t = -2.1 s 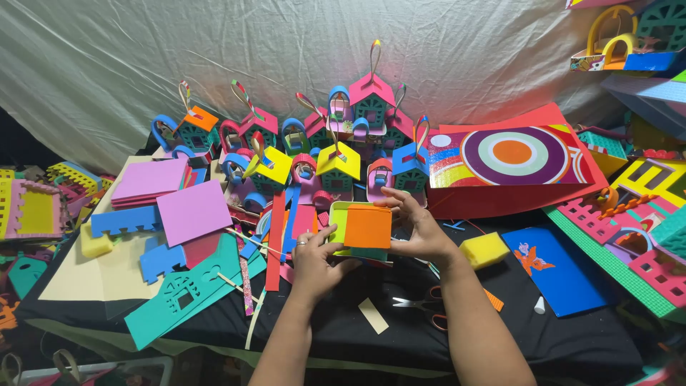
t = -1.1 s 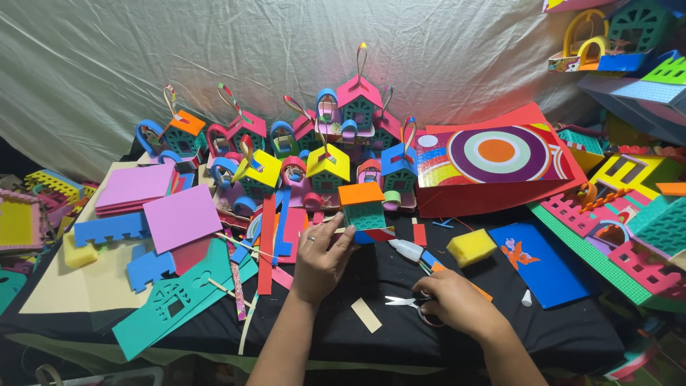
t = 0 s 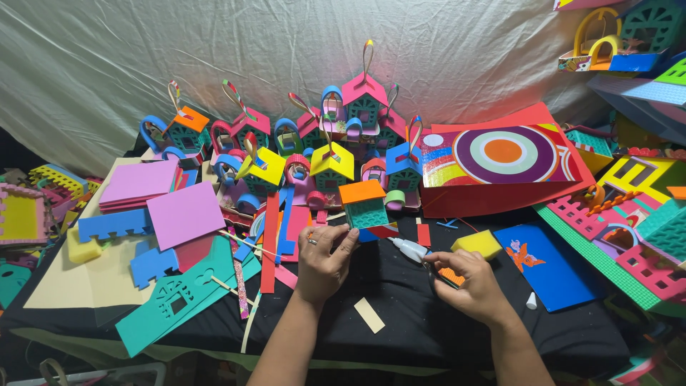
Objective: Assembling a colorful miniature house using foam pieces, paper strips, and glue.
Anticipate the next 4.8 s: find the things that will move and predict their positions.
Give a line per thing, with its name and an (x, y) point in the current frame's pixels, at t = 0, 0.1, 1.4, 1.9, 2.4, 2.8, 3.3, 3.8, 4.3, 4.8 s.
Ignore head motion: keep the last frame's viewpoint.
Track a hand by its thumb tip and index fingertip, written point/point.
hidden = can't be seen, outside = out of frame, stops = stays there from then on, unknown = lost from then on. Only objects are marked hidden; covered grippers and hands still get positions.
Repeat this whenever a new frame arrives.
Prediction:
scissors: (430, 274) (428, 271) (374, 267) (383, 273) (374, 269) (371, 268) (374, 273) stops
left hand: (356, 241)/(357, 229) (356, 241)/(357, 229) (358, 248)/(363, 244) (358, 245)/(354, 235) (357, 246)/(354, 239) (357, 245)/(355, 239) (360, 248)/(358, 243) stops
right hand: (435, 282)/(424, 259) (429, 276)/(427, 255) (363, 272)/(375, 252) (379, 281)/(391, 262) (371, 275)/(380, 259) (364, 279)/(375, 261) (363, 284)/(373, 271) stops

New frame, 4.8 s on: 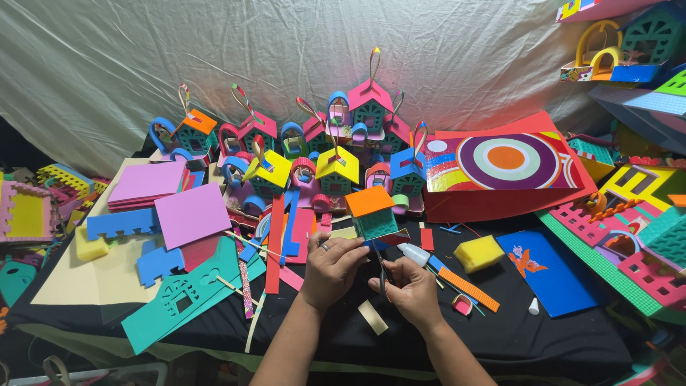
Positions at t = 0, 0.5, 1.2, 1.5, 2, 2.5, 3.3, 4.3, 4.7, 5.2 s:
miniature foam house with orange roof and green tray base: (369, 219) (372, 228) (376, 261) (375, 260) (359, 233) (366, 224) stops
scissors: (383, 271) (396, 277) (413, 277) (421, 276) (434, 276) stops
white glue bottle: (415, 254) (415, 254) (415, 254) (415, 254) (415, 254) (413, 245) (415, 239) (397, 233) (395, 233) (407, 234)
left hand: (367, 254)/(367, 248) (368, 264)/(368, 253) (366, 300)/(352, 228) (368, 304)/(357, 229) (352, 267)/(344, 235) (355, 254)/(353, 240) (355, 252)/(354, 249) stops
right hand: (370, 282)/(381, 273) (384, 286)/(394, 266) (391, 299)/(421, 226) (376, 291)/(405, 231) (390, 254)/(400, 207) (414, 258)/(416, 239) (409, 240)/(413, 219) (383, 233)/(385, 208) (382, 233)/(383, 208) (394, 235)/(399, 210)

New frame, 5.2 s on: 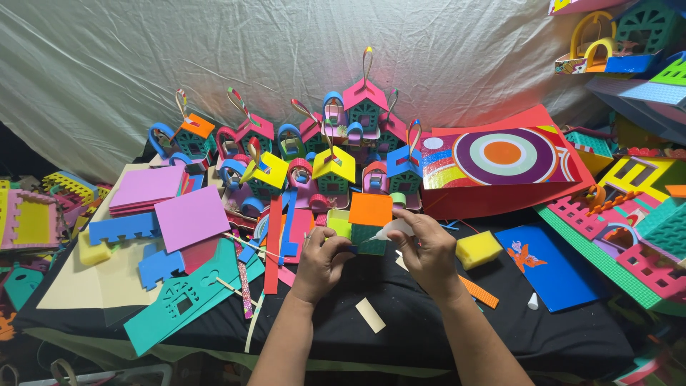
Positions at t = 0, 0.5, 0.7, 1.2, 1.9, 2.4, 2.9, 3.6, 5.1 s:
miniature foam house with orange roof and green tray base: (362, 223) (363, 223) (364, 223) (363, 220) (361, 214) (360, 216) (364, 212) (347, 227) (367, 241)
white glue bottle: (393, 231) (385, 232) (388, 234) (426, 241) hidden hidden hidden (432, 250) hidden
left hand: (351, 251)/(349, 247) (352, 251)/(350, 248) (352, 251)/(350, 248) (351, 248)/(353, 242) (349, 244)/(358, 242) (351, 246)/(361, 239) (355, 253)/(275, 216) (355, 261)/(277, 218) (322, 231)/(331, 232)
right hand: (387, 232)/(391, 208) (379, 234)/(383, 210) (381, 236)/(384, 214) (420, 237)/(435, 238) (373, 222)/(381, 180) (373, 224)/(394, 176) (381, 225)/(409, 174) (371, 241)/(396, 182) (380, 244)/(379, 195)

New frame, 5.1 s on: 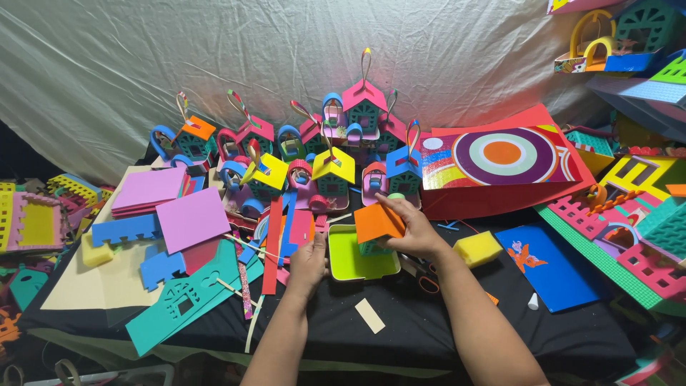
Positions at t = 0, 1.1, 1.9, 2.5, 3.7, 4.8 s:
left hand: (321, 233)/(330, 233) (337, 253)/(336, 236) (329, 243)/(336, 227) (347, 287)/(335, 232) (326, 238)/(318, 232) (330, 235)/(333, 226)
right hand: (379, 246)/(378, 197) (372, 234)/(365, 201) (370, 229)/(356, 209) (391, 262)/(388, 260) (377, 239)/(379, 201) (378, 231)/(367, 210)

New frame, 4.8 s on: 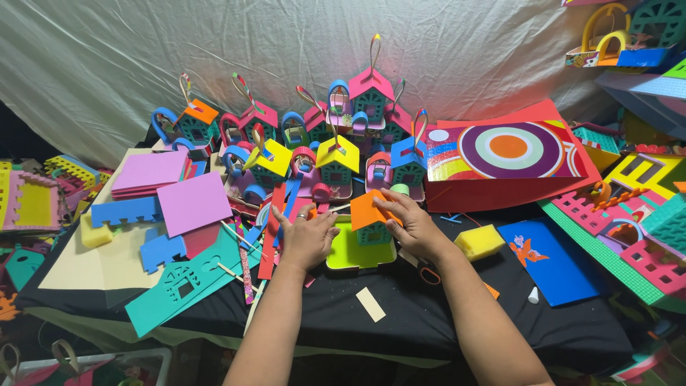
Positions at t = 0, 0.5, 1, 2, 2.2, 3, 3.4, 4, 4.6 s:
miniature foam house with orange roof and green tray base: (364, 231) (364, 231) (367, 231) (369, 229) (378, 221) stops
long red foam strip: (271, 231) (278, 207) (281, 205) (278, 198) (323, 232) (378, 269) (379, 275) (360, 261) (364, 232)
left hand: (335, 225)/(337, 216) (287, 219)/(269, 223) (285, 221)/(270, 219) (274, 207)/(271, 209) (323, 235)/(320, 227) (327, 232)/(329, 228) (331, 238)/(326, 238) (335, 237)/(341, 250) (369, 237)/(368, 252)
right hand: (385, 222)/(374, 200) (387, 225)/(382, 196) (392, 222)/(386, 196) (383, 232)/(385, 190) (392, 254)/(388, 188) (404, 265)/(402, 256) (419, 265)/(418, 254) (394, 264)/(398, 261) (382, 260)/(374, 247)

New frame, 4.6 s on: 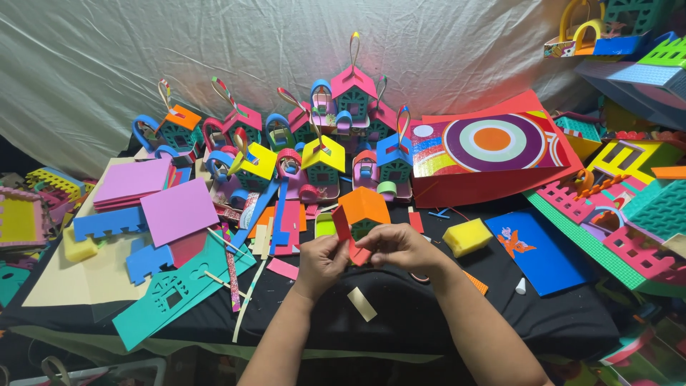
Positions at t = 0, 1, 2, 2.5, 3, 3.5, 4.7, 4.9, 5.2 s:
long red foam strip: (347, 234) (361, 248) (363, 238) (361, 235) (370, 251) (358, 287) (358, 288) (370, 285) (375, 283)
left hand: (353, 239)/(352, 253) (359, 264)/(362, 280) (361, 259)/(360, 252) (353, 248)/(351, 249) (354, 260)/(358, 258) (330, 243)/(347, 256) (337, 263)/(329, 256) (339, 295)/(334, 280) (344, 305)/(335, 291)
right hand: (366, 261)/(358, 248) (358, 254)/(369, 248) (376, 219)/(376, 210) (383, 219)/(382, 213) (399, 260)/(384, 228) (396, 264)/(394, 257) (418, 256)/(421, 262) (440, 286)/(447, 270) (450, 280)/(453, 282)

